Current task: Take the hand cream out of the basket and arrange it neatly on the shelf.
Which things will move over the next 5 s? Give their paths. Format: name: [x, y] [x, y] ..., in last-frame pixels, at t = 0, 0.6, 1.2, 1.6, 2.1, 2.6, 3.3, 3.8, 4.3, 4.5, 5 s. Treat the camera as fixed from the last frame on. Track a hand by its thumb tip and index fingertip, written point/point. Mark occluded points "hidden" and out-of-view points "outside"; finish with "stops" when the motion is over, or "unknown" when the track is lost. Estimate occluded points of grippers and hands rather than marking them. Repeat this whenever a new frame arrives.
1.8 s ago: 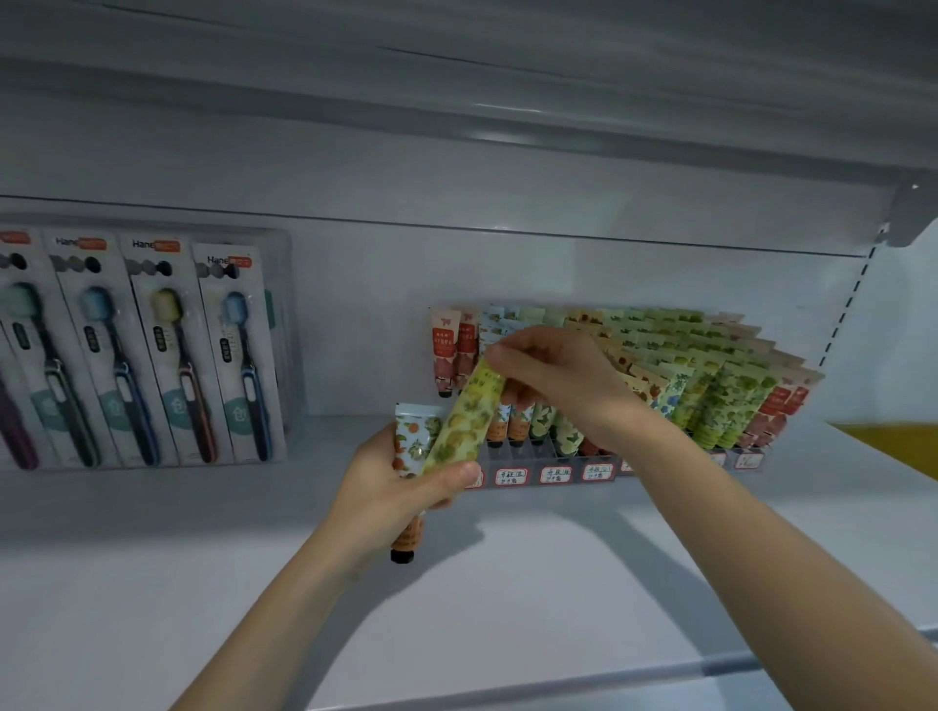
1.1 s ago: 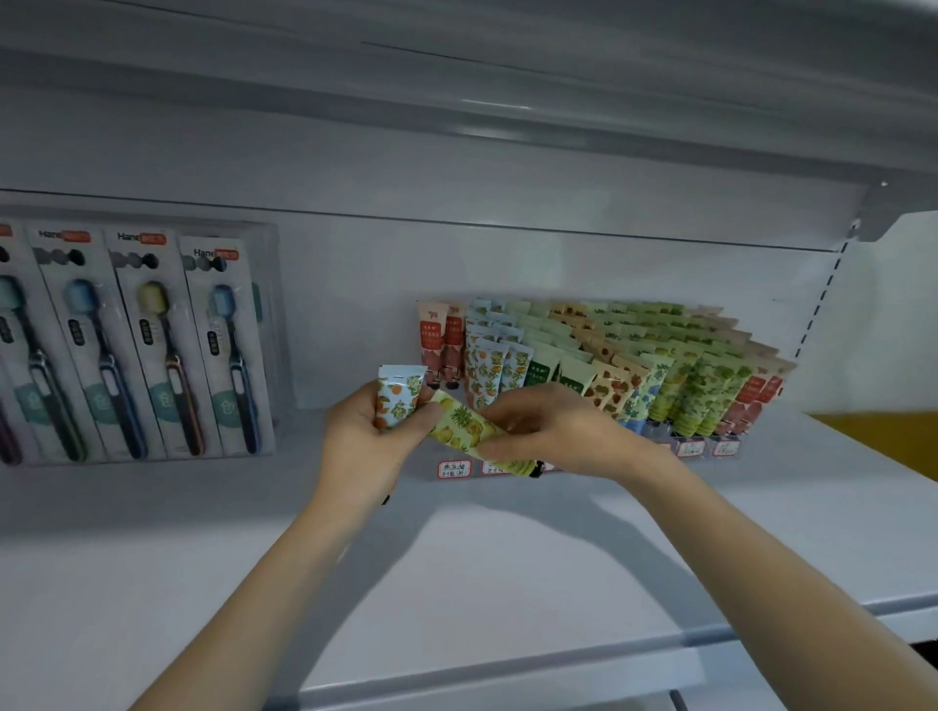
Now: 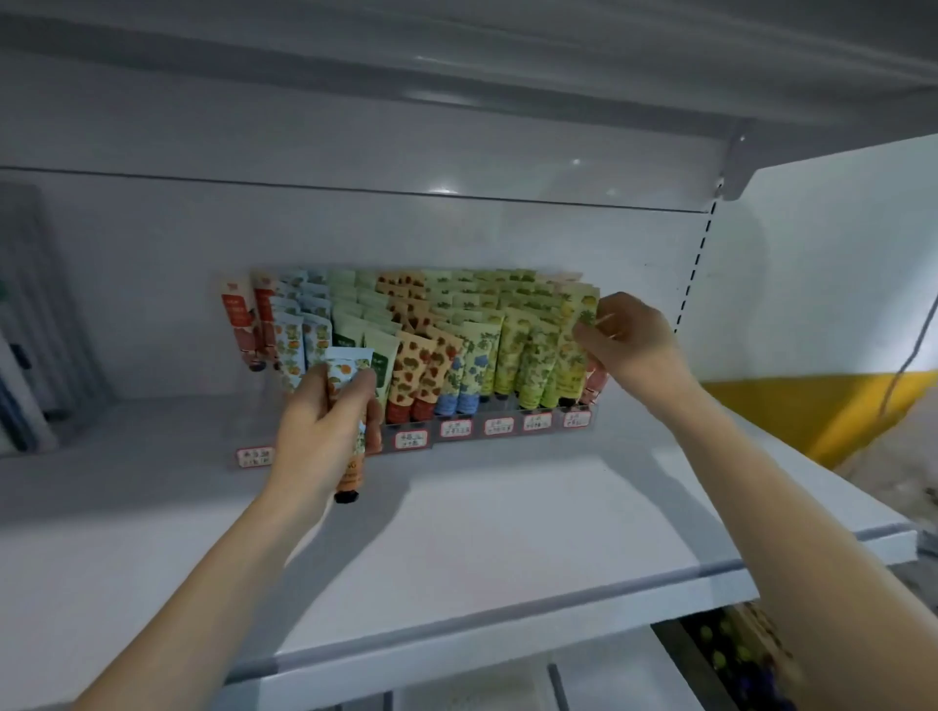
yellow-green patterned hand cream tube: [575, 343] [558, 376] [559, 377] [559, 377] [559, 378] [559, 378] hidden hidden hidden hidden hidden
blue and orange hand cream tube: [349, 422] [375, 431] [386, 428] [381, 425] [387, 422] [389, 422] [376, 422] [310, 342] [320, 371] [322, 376] [317, 379]
left hand: [368, 365]/[362, 394] [393, 373]/[387, 389] [402, 372]/[400, 399] [396, 371]/[396, 398] [404, 368]/[405, 392] [406, 370]/[411, 384] [408, 390]/[375, 372] [287, 532]/[267, 489] [258, 550]/[257, 526] [267, 547]/[256, 531] [267, 542]/[235, 554]
right hand: [580, 329]/[588, 330] [531, 335]/[527, 338] [522, 322]/[534, 344] [523, 323]/[528, 335] [524, 327]/[532, 339] [517, 322]/[528, 330] [410, 334]/[403, 343] [326, 289]/[330, 305] [337, 323]/[345, 351] [340, 332]/[354, 361] [322, 331]/[338, 352]

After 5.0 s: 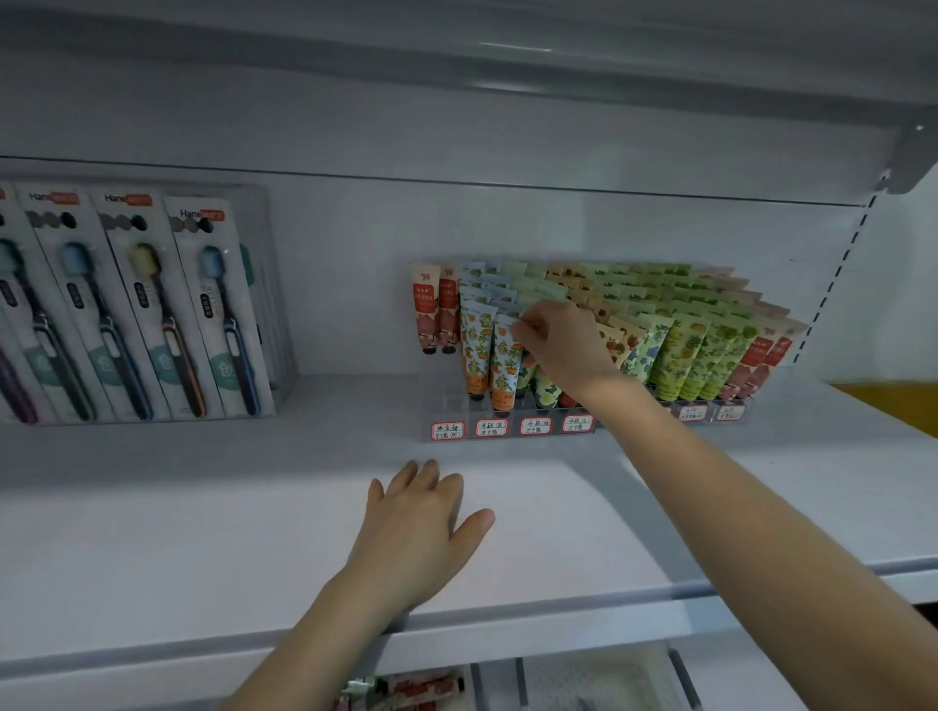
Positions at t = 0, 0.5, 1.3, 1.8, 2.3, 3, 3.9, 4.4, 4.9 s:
pink and red hand cream tube: hidden hidden hidden hidden hidden [427, 705] outside outside [548, 550]
pink and red hand cream tube: hidden hidden hidden hidden hidden hidden outside outside [349, 623]
pale green hand cream tube with dark green label: hidden [344, 698] [344, 698] [344, 698] [367, 693] hidden outside outside [304, 581]
left hand: [486, 506]/[450, 515] [478, 509]/[439, 542] outside outside [341, 710]/[355, 670] outside/[374, 684] outside outside [387, 612]/[357, 581]
right hand: [518, 320]/[524, 339] [554, 369]/[551, 377] outside [448, 710]/outside outside outside outside outside [524, 554]/[533, 521]

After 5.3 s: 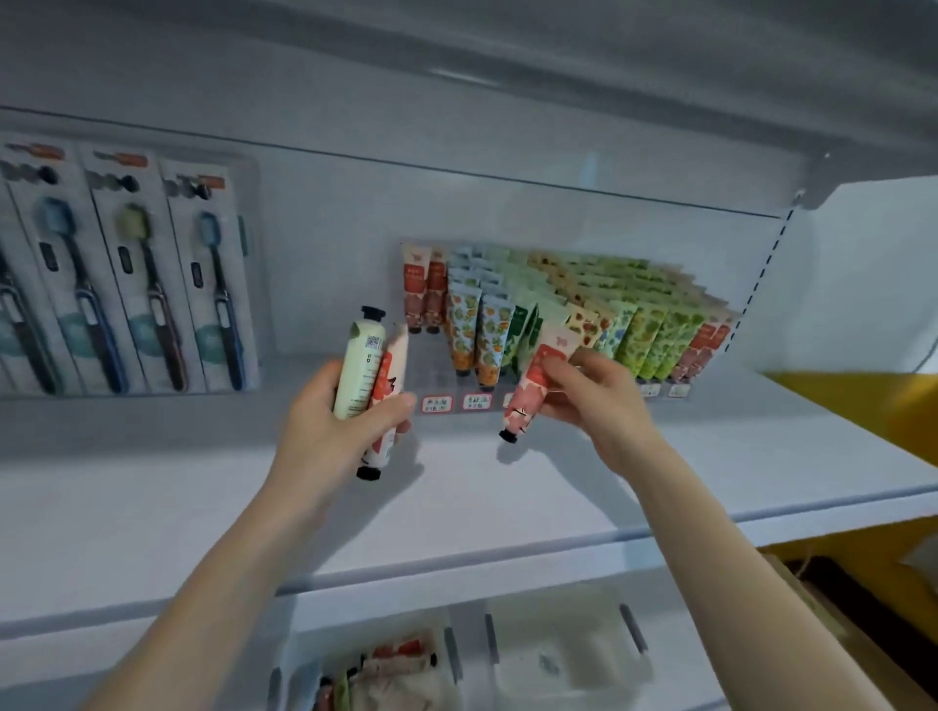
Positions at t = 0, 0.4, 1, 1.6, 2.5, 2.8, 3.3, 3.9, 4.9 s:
pink and red hand cream tube: [538, 380] [532, 352] [424, 276] [433, 291] stops
pink and red hand cream tube: [385, 400] [392, 374] [341, 344] [344, 354] [349, 359] [350, 361] [350, 363] [352, 367] [385, 345]
pale green hand cream tube with dark green label: [359, 368] [367, 347] [314, 320] [319, 331] [324, 338] [326, 338] [325, 339] [327, 343] [348, 344]
left hand: [412, 395]/[394, 371] [412, 370]/[394, 351] [370, 340]/[346, 329] [364, 348]/[350, 337] [377, 356]/[354, 346] [376, 356]/[355, 345] [376, 358]/[355, 346] [373, 363]/[357, 350] [389, 344]/[390, 330]
right hand: [541, 361]/[543, 374] [536, 337]/[551, 348] [434, 230]/[432, 232] [439, 252]/[442, 253] [445, 269]/[448, 263] [438, 268]/[443, 263] [452, 262]/[451, 259] [437, 258]/[447, 261] [429, 238]/[427, 257]

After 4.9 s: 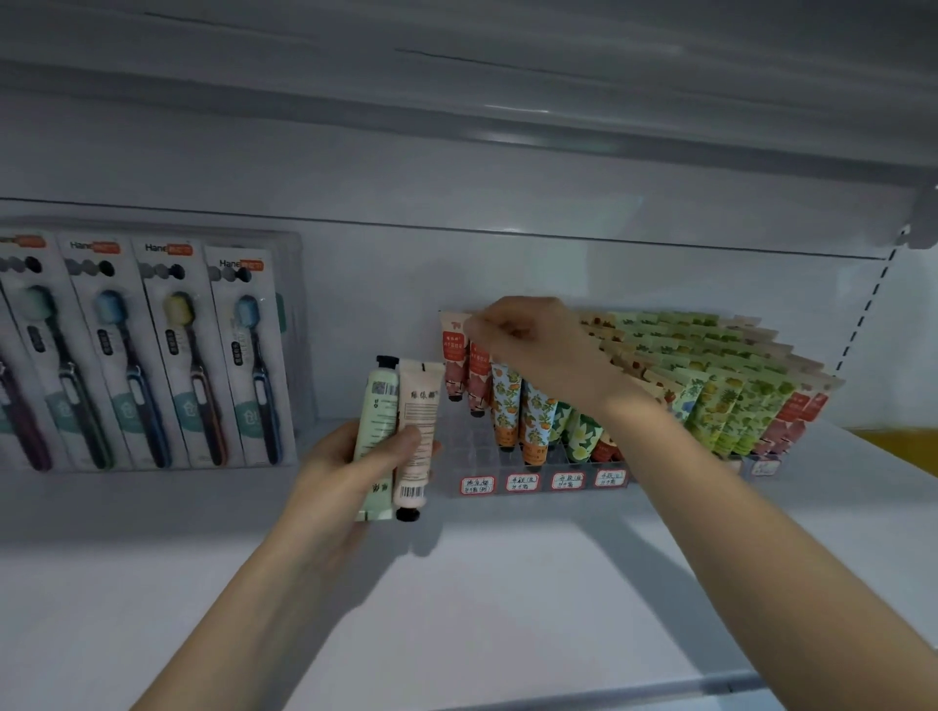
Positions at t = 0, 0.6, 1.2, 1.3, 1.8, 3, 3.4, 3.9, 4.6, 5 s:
pink and red hand cream tube: [416, 438] [454, 407] [459, 349] [456, 354] [456, 362] [457, 370] stops
pale green hand cream tube with dark green label: [377, 437] [384, 429] [371, 441] [365, 434] [366, 433] [386, 457] [406, 453] [482, 474] [733, 455] [748, 432]
left hand: [419, 439]/[422, 420] [460, 466]/[422, 433] [396, 440]/[381, 472] [390, 435]/[377, 467] [391, 434]/[379, 465] [392, 451]/[400, 444] [430, 467]/[415, 432] [436, 467]/[439, 455] [657, 506]/[648, 476] [710, 565]/[648, 550]
right hand: [465, 317]/[464, 336] [491, 340]/[470, 349] [482, 297]/[484, 321] [475, 305]/[477, 322] [472, 313]/[473, 325] [461, 327]/[469, 318] [440, 348]/[449, 375] [547, 466]/[542, 467] [714, 465]/[723, 437] [753, 417]/[759, 404]

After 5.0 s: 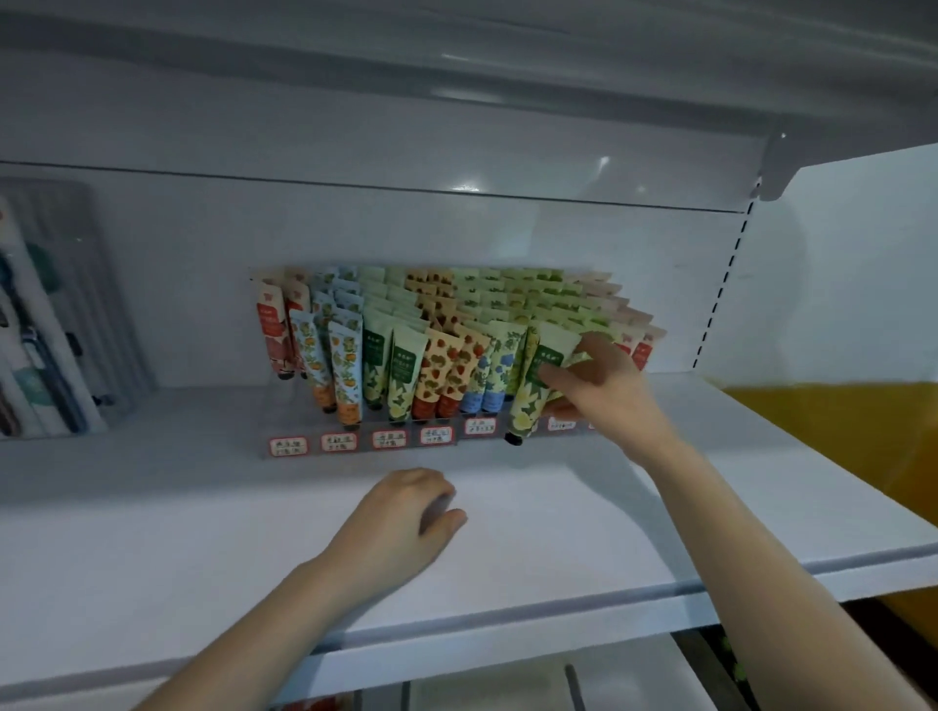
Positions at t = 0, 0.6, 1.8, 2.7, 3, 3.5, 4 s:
pale green hand cream tube with dark green label: [539, 381] [431, 363] [392, 383] [395, 381] [395, 383] [393, 377] [391, 375]
left hand: [469, 511]/[449, 502] [403, 526]/[388, 515] [327, 518]/[339, 516] [316, 528]/[326, 542] [314, 522]/[329, 527] [301, 521]/[331, 517] [317, 512]/[291, 546]
right hand: [537, 365]/[557, 353] [430, 335]/[438, 318] [374, 334]/[380, 347] [380, 326]/[375, 325] [380, 327]/[375, 329] [369, 316]/[369, 320] [388, 374]/[392, 385]

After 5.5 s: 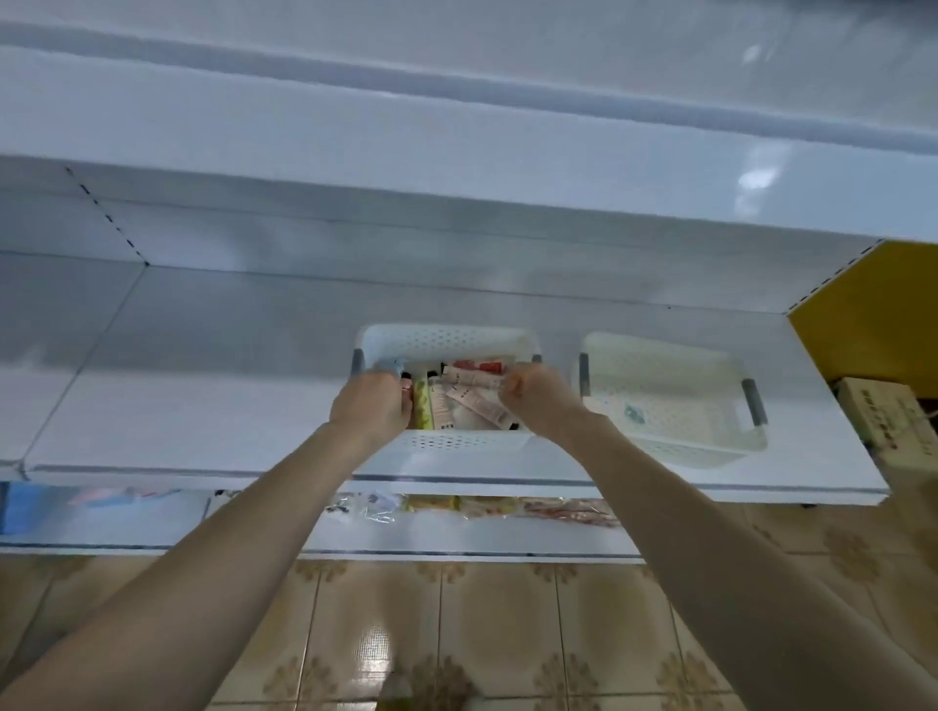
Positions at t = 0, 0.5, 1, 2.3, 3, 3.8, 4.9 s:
pink and red hand cream tube: [478, 405] [476, 400] [474, 396] [907, 319] outside outside outside
bunch of pink and blue hand cream tubes: [400, 393] [405, 405] [420, 399] hidden outside outside outside
left hand: [406, 385]/[399, 365] [418, 402]/[408, 411] [442, 407]/[431, 399] unknown

